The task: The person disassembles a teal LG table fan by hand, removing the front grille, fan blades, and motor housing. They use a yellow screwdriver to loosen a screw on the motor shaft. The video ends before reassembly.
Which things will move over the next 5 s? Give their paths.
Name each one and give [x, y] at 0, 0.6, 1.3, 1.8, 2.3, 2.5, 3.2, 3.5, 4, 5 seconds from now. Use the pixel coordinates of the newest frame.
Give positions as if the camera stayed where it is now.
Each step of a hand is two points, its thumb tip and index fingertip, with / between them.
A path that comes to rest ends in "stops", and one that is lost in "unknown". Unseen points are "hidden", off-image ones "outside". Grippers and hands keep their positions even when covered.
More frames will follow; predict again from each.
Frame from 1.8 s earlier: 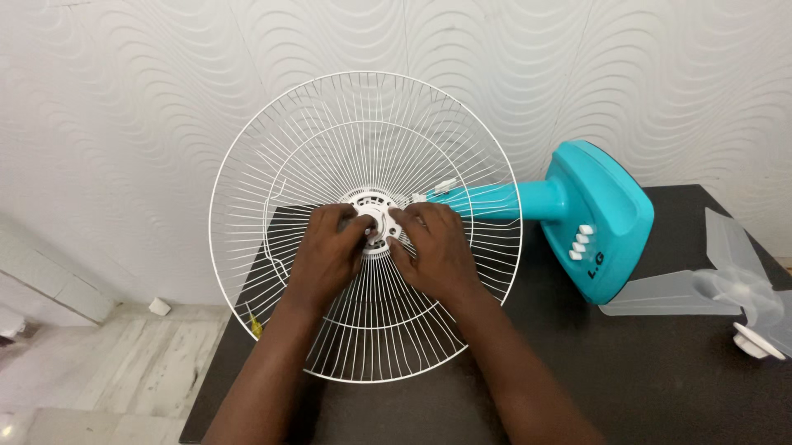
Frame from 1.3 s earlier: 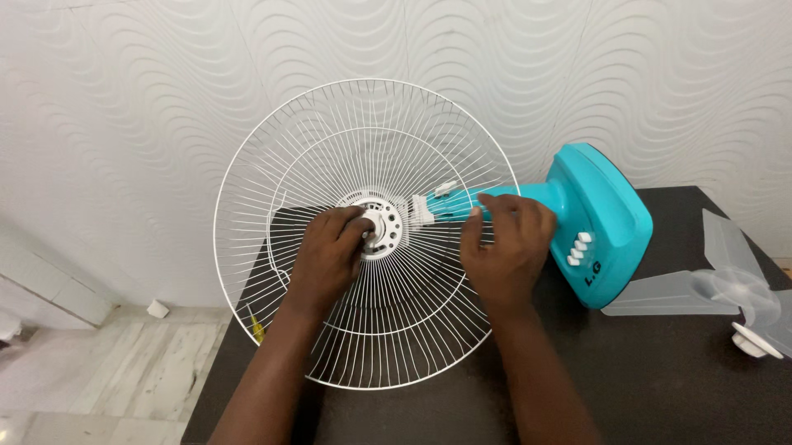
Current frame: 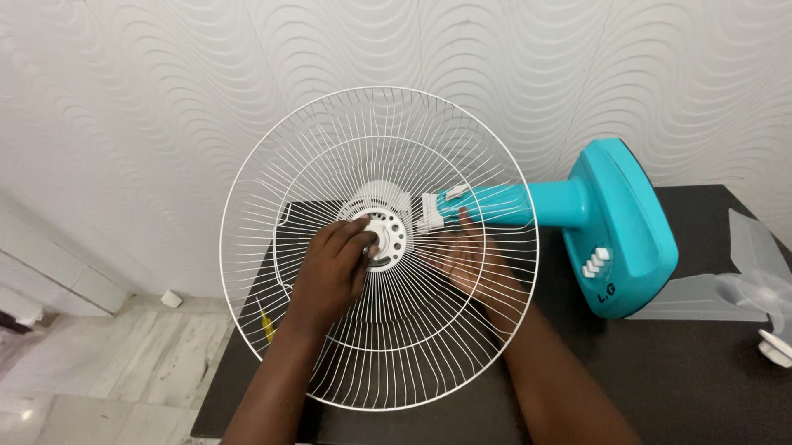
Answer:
white wire fan grille: [377, 244] [380, 245] [380, 263] [378, 274] [376, 271] [381, 271] [375, 266] [375, 265] [376, 265] [384, 250]
white plastic locking ring: [375, 240] [377, 239] [374, 254] [366, 268] [368, 266] [373, 265] [367, 259] [368, 258] [371, 256] [379, 240]
teal fan stand: [584, 215] [583, 211] [579, 214] [577, 214] [563, 215] [555, 213] [548, 214] stops
left hand: [372, 254]/[372, 234] [376, 254]/[373, 238] [376, 274]/[369, 256] [380, 294]/[364, 277] [384, 288]/[367, 275] [389, 286]/[371, 270] [385, 279]/[366, 262] [385, 277]/[369, 261] [386, 274]/[372, 256] [399, 262]/[381, 242]
right hand: [462, 221]/[453, 236] [459, 226]/[446, 241] [459, 232]/[444, 247] [462, 234]/[444, 247] [460, 235]/[441, 248] [458, 234]/[437, 247] [508, 223]/[464, 242] [545, 231]/[479, 240] [514, 257]/[485, 242] [540, 276]/[517, 244]

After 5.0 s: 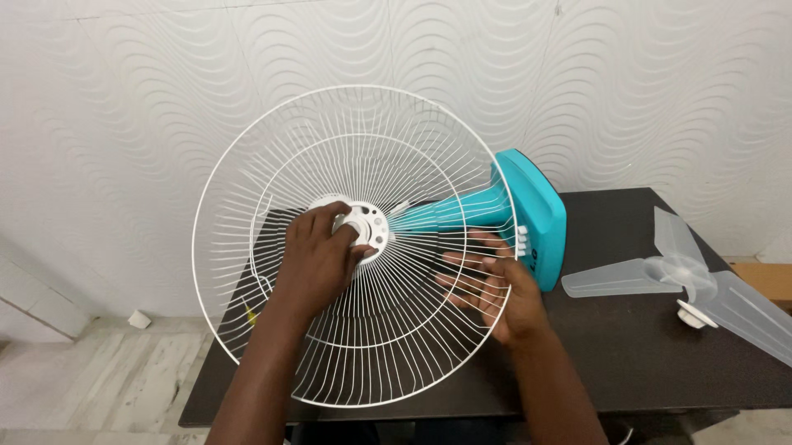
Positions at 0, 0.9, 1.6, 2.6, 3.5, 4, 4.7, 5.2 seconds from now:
white wire fan grille: [358, 237] [629, 197] [721, 248] [698, 259] [687, 266] stops
white plastic locking ring: [353, 230] [574, 171] [699, 248] [676, 272] [673, 278] stops
white fan motor: [332, 213] [332, 213] [332, 213] [332, 213] [332, 213] [346, 227] [344, 243] [342, 247]
teal fan stand: [502, 214] [502, 214] [502, 214] [502, 214] [502, 214] [502, 214] [526, 216] [526, 217]
left hand: [371, 252]/[355, 236] [643, 216]/[623, 189] [759, 282]/[749, 252] [716, 299]/[711, 283] [588, 300]/[595, 280] [367, 247]/[365, 238] [305, 239]/[314, 261] [290, 233]/[312, 261]
right hand: [491, 257]/[473, 234] outside outside outside [664, 293]/[707, 285] [421, 244]/[430, 257] [400, 231]/[404, 259] [403, 229]/[399, 241]

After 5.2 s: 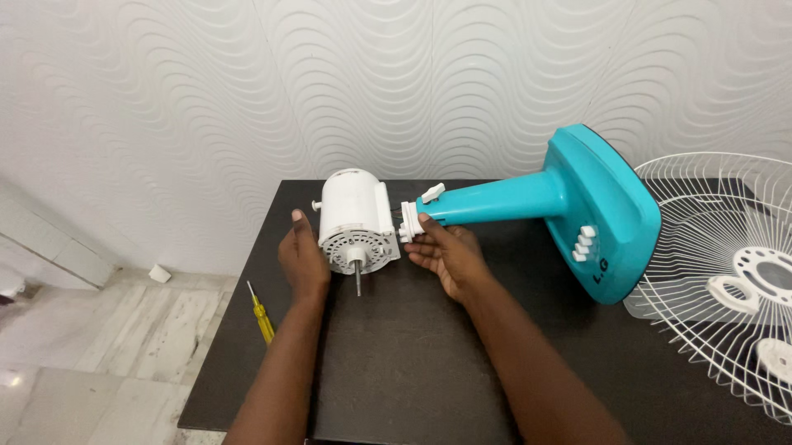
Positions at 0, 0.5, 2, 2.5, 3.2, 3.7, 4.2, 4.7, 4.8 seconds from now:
white fan motor: [358, 222] [360, 224] [345, 227] [341, 227] [344, 227] [350, 222] [356, 216] stops
yellow screwdriver: [261, 315] [261, 315] [261, 315] [261, 315] [261, 315] [261, 315] [306, 300] [348, 286] [363, 292]
left hand: [296, 213]/[319, 244] [294, 217]/[321, 248] [277, 217]/[303, 253] [272, 218]/[301, 253] [288, 219]/[312, 244] [301, 227]/[312, 252] [271, 274]/[266, 265] [332, 269]/[334, 269] [333, 267]/[333, 267]
right hand: [422, 215]/[417, 227] [417, 222]/[414, 226] [425, 220]/[423, 222] [425, 221]/[426, 232] [393, 247]/[394, 262] [359, 302]/[367, 284] [361, 291]/[372, 283] [355, 306]/[373, 296] [361, 312]/[376, 298]

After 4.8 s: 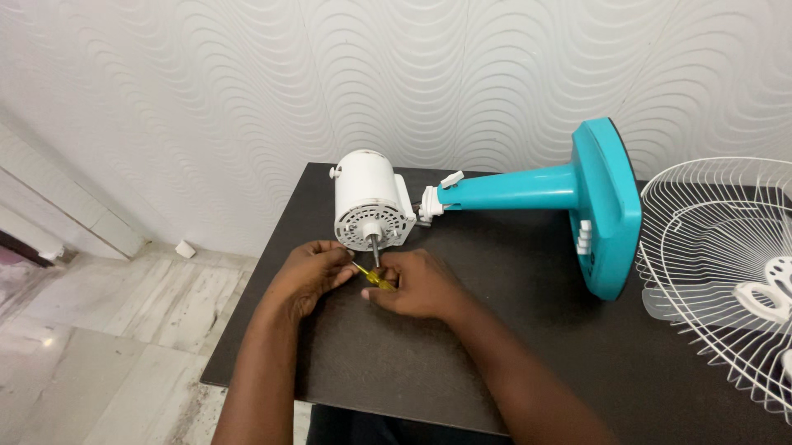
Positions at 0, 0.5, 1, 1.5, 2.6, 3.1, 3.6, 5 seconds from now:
white fan motor: [371, 200] [372, 199] [359, 202] [359, 204] [358, 203] [359, 205] [360, 207] [353, 211]
yellow screwdriver: [374, 278] [390, 268] [405, 252] [411, 245] [421, 238] [423, 235] [422, 238] [416, 236]
left hand: [345, 250]/[346, 250] [368, 209]/[344, 203] [336, 213]/[323, 225] [338, 213]/[324, 228] [353, 221]/[337, 233] [357, 222]/[339, 236] [357, 225]/[340, 231] [310, 218]/[303, 190]
right hand: [369, 293]/[385, 282] [394, 281]/[395, 266] [407, 265]/[414, 252] [410, 255]/[417, 246] [415, 242]/[422, 237] [418, 241]/[424, 238] [415, 243]/[419, 229] [420, 237]/[419, 236]

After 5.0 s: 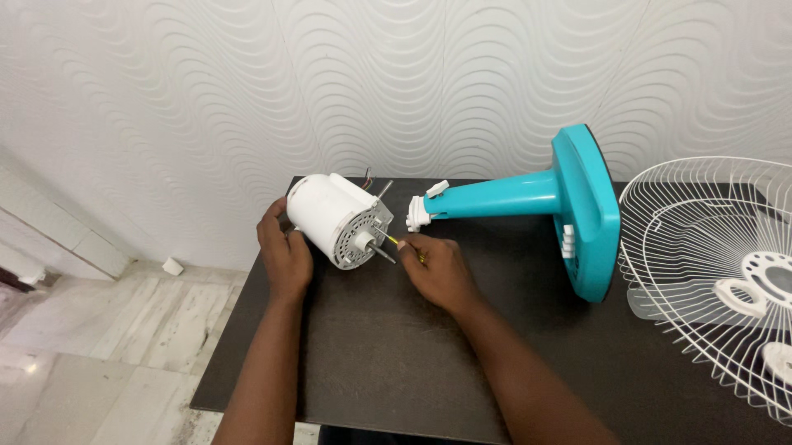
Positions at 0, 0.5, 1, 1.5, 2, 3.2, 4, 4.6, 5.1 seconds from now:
yellow screwdriver: [398, 244] [394, 244] [394, 240] [408, 238] [398, 237] [414, 238] [414, 236] [411, 237] [406, 237]
left hand: [292, 229]/[285, 201] [298, 202]/[283, 192] [310, 203]/[290, 195] stops
right hand: [402, 244]/[402, 243] [393, 246]/[392, 239] [400, 235]/[415, 262] [396, 240]/[414, 241] [407, 230]/[415, 245] [403, 237]/[408, 214] [404, 239]/[412, 205] [407, 236]/[412, 204] [410, 229]/[412, 211]

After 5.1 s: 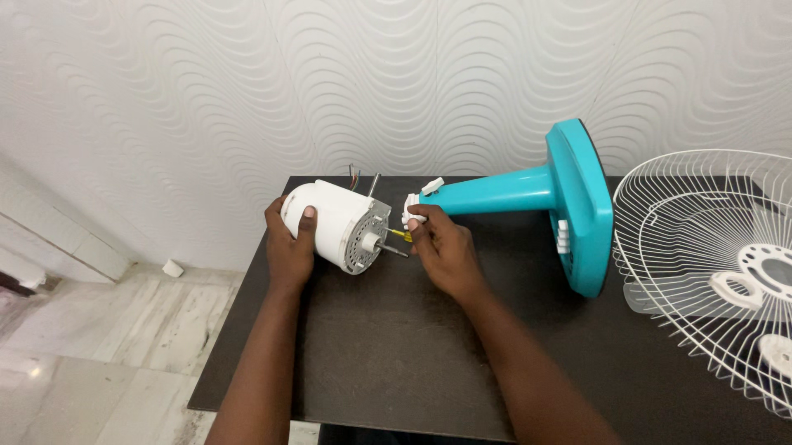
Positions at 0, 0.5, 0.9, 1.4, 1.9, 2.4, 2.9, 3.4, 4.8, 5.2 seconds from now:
white fan motor: [334, 225] [333, 226] [333, 226] [332, 225] [334, 226] [335, 224] [342, 220] [345, 217] stops
left hand: [309, 207]/[287, 197] [309, 208]/[286, 198] [308, 207]/[285, 198] [307, 207]/[285, 198] [309, 207]/[285, 199] [308, 209]/[270, 197] [308, 202]/[291, 190] [301, 195]/[295, 189] [294, 206]/[300, 197] [294, 206]/[299, 197]
right hand: [406, 227]/[408, 209] [399, 241]/[402, 206] [405, 231]/[409, 207] [404, 228]/[407, 206] [400, 238]/[407, 203] [400, 241]/[398, 236] [398, 244]/[394, 245] [401, 243]/[396, 241] [409, 245]/[406, 220] [411, 240]/[411, 214]

